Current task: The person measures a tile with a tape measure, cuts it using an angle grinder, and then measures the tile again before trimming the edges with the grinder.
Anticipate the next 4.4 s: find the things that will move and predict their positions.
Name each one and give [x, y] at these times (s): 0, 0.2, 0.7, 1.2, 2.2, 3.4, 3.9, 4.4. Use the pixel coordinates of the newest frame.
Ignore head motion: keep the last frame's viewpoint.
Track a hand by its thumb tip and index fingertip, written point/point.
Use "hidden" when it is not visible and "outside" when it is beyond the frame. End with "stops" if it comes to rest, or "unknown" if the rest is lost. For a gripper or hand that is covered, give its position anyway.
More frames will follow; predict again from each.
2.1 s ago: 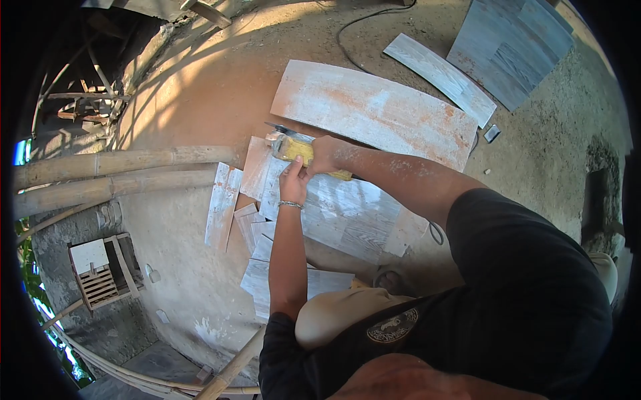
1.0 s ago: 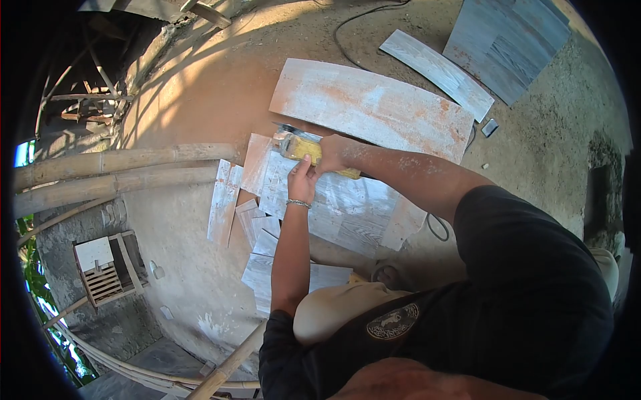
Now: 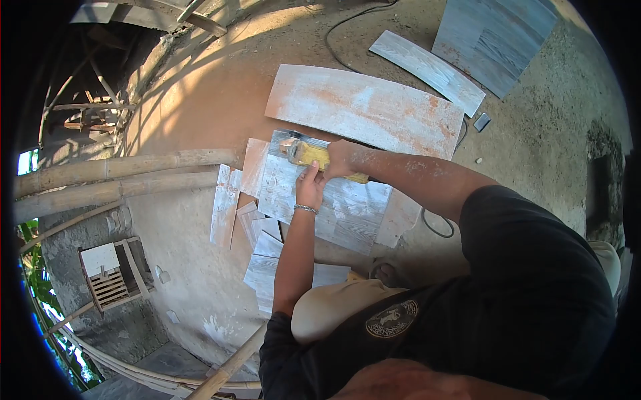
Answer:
yellow angle grinder: [317, 157] [320, 158] [329, 159] [339, 164] [360, 170] [375, 175] [379, 176] [387, 179]
left hand: [314, 162]/[320, 160] [319, 163]/[323, 162] [326, 166]/[333, 167] [339, 169]/[343, 172] [360, 176]/[364, 178] unknown
right hand: [325, 182]/[338, 159] [331, 179]/[341, 163] [342, 180]/[352, 166] [351, 183]/[361, 168] [370, 196]/[381, 172] [388, 197]/[394, 179] [393, 198]/[399, 180] [401, 203]/[406, 183]

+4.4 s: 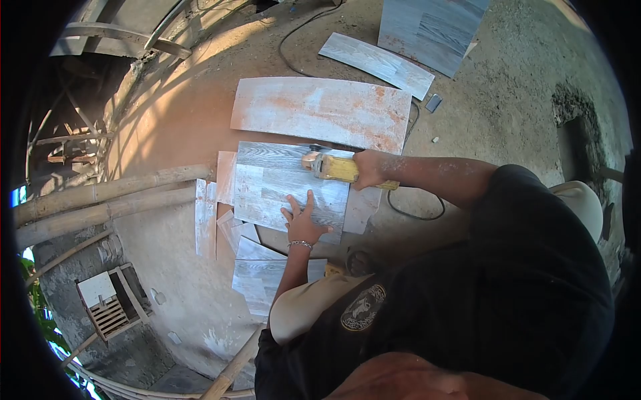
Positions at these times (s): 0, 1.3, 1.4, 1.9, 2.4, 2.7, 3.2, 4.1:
yellow angle grinder: [343, 169] [360, 172] [361, 172] [368, 174] [351, 136] [330, 127] [277, 169] [314, 100]
right hand: [358, 189]/[361, 171] [375, 192]/[376, 171] [377, 191]/[378, 171] [385, 194]/[388, 174] [364, 159]/[370, 138] [339, 142]/[344, 137] [278, 174]/[286, 179] [326, 119]/[335, 96]

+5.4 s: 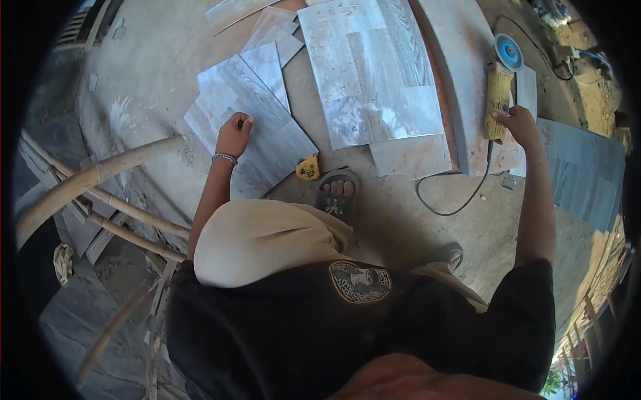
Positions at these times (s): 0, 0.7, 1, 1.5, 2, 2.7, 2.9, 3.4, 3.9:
yellow tape measure: [307, 169] [314, 180] [347, 167] [415, 136] [360, 163] [452, 156] [453, 156] [454, 158] [430, 85]
thin black pencil: [335, 170] [354, 154] [362, 147] [452, 135] [385, 138] [475, 138] [475, 137] [477, 137] [447, 59]
left hand: [252, 120]/[247, 124] [317, 183]/[318, 165] [352, 153]/[353, 150] [342, 122]/[325, 109] [349, 155]/[353, 149] [309, 138]/[305, 127] [307, 138]/[305, 126] [308, 139]/[306, 128] [289, 68]/[286, 61]
right hand: [494, 115]/[509, 117] [372, 192]/[379, 181] [341, 193]/[361, 161] [404, 145]/[426, 133] [366, 181]/[372, 153] [457, 173]/[460, 145] [458, 174]/[462, 145] [461, 173]/[465, 144] [436, 101]/[438, 73]

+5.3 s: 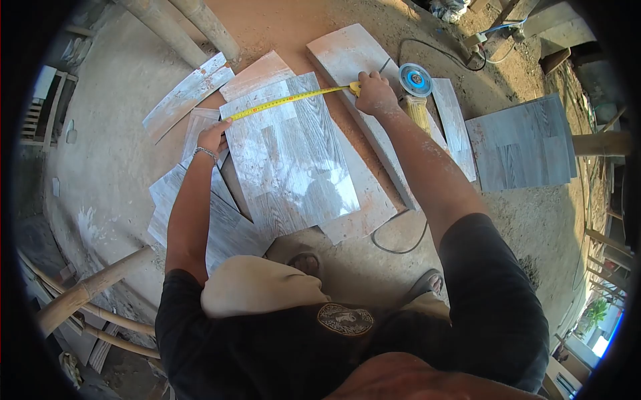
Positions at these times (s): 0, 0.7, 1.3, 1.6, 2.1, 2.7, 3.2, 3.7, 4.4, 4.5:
yellow angle grinder: [417, 110] [417, 110] [417, 110] [417, 110] [417, 110] [417, 110] [416, 120] [375, 138] [344, 116] [338, 112]
grey wood-pattern tile: [287, 152] [287, 152] [288, 157] [274, 138] [278, 127] [282, 134] [299, 153] stops
yellow tape measure: [357, 89] [348, 97] [392, 283] stops
left hand: [230, 119]/[230, 123] [222, 119]/[225, 125] [245, 200]/[262, 204] [198, 180]/[219, 173] [206, 174]/[220, 172] [212, 188]/[228, 187] [275, 208]/[284, 208] [362, 216]/[355, 202] [335, 160]/[332, 148] [333, 132]/[338, 125]
right hand: [361, 98]/[363, 81] [351, 109]/[355, 89] [371, 251]/[378, 230] [349, 219]/[336, 195] [359, 159]/[349, 160] [355, 171]/[354, 170] [405, 139]/[432, 130] [366, 157]/[362, 155] [339, 138]/[348, 127] [333, 134]/[345, 122]

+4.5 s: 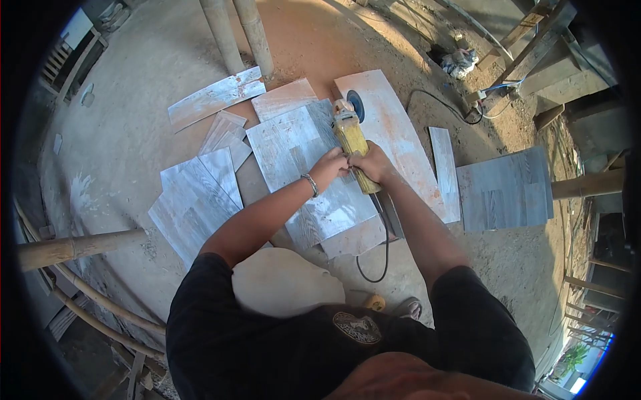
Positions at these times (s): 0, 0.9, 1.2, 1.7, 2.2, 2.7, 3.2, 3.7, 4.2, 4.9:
yellow angle grinder: [354, 143] [343, 141] [340, 141] [341, 140] [339, 135] [339, 137] [342, 144] [340, 140] [338, 135] [330, 122]
left hand: [348, 158]/[352, 154] [339, 138]/[338, 141] [336, 140]/[334, 144] [301, 190]/[309, 141] stops
right hand: [348, 160]/[358, 152] [341, 161]/[352, 153] [340, 161]/[350, 155] [340, 161]/[350, 155] [337, 155]/[347, 150] [338, 157]/[348, 151] [342, 165]/[353, 157] [340, 160]/[351, 153] [336, 155]/[348, 148] [326, 138]/[337, 135]

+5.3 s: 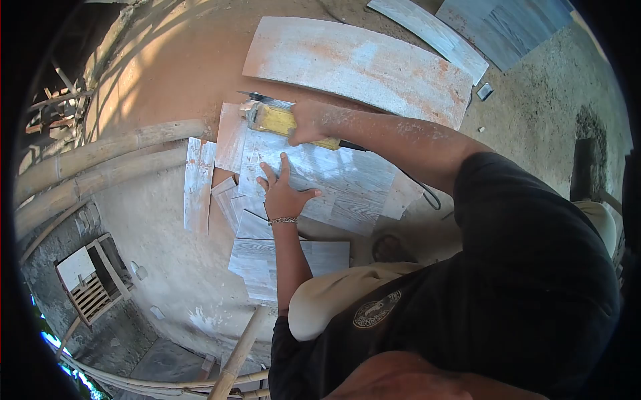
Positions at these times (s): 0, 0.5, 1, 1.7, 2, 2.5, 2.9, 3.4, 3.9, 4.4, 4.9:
yellow angle grinder: [282, 122] [290, 124] [306, 127] [314, 129] [329, 134] [347, 138] [375, 148] [397, 155] [417, 162] [425, 166] [428, 168]
right hand: [295, 143]/[303, 122] [301, 145]/[311, 128] [320, 150]/[330, 134] [331, 154]/[339, 133] [346, 158]/[354, 137] [365, 162]/[373, 144] [393, 173]/[398, 153] [412, 182]/[416, 163] [433, 189]/[431, 167] [441, 193]/[439, 171] [442, 196]/[441, 172]

